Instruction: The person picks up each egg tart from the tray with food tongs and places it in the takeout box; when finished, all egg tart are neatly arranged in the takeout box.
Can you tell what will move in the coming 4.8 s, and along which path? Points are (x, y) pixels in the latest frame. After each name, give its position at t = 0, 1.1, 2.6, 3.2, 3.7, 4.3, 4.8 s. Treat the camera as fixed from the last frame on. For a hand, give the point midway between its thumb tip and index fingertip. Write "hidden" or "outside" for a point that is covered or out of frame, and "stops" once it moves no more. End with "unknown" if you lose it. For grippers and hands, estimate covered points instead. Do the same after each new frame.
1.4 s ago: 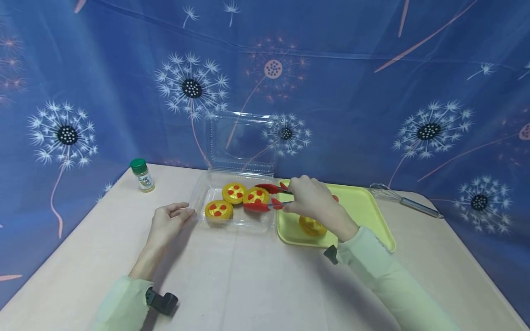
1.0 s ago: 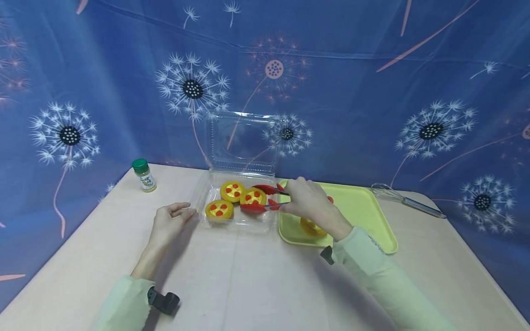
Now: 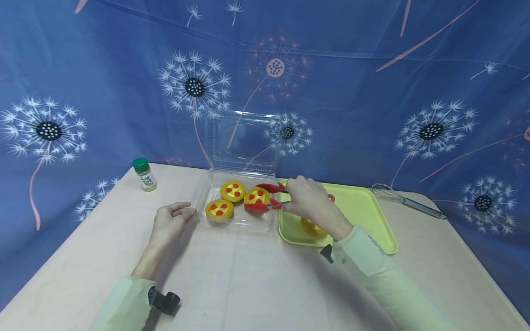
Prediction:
red food tongs: (284, 198) (309, 193) (353, 236) (353, 232) (346, 216) (307, 210) (289, 211)
egg tart with yellow topping: (312, 228) (312, 228) (316, 223) (316, 220) (304, 199) (268, 197) (254, 206)
right hand: (292, 209) (315, 198) (366, 240) (368, 238) (358, 222) (320, 215) (301, 223)

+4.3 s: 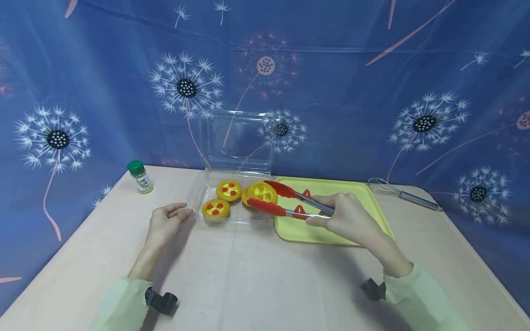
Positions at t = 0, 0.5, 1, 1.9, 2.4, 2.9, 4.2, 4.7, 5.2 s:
red food tongs: (301, 207) (283, 208) (279, 206) (277, 203) (278, 202) (284, 197) (363, 215) (421, 235) (437, 246)
egg tart with yellow topping: (262, 195) (248, 204) (246, 206) (244, 206) (244, 210) stops
right hand: (314, 211) (295, 221) (292, 218) (286, 213) (287, 211) (294, 199) (380, 220) (439, 239) unknown

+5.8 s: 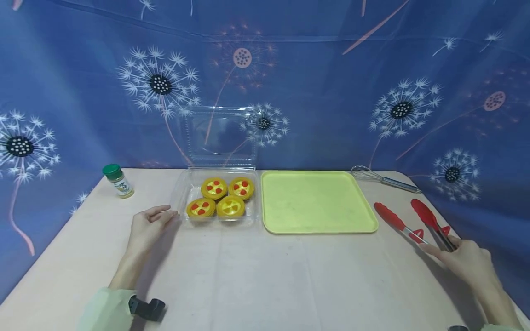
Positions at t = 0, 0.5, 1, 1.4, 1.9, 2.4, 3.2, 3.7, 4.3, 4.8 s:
left hand: (172, 211) (172, 211) (173, 209) (170, 201) (166, 164) (178, 163) (196, 167) stops
right hand: (443, 246) (441, 264) (397, 226) (305, 197) (267, 170) (255, 171) (255, 167) (256, 167) (258, 164) (259, 164)

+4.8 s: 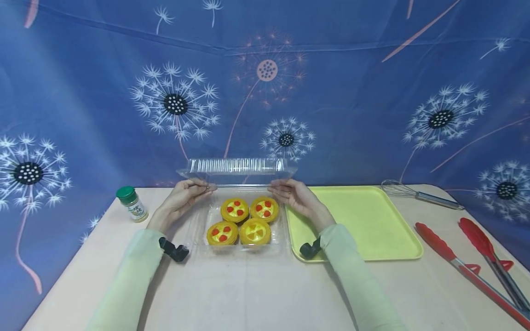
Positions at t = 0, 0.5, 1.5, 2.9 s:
left hand: (210, 188) (210, 188) (193, 222) unknown
right hand: (282, 182) (283, 187) (292, 215) unknown

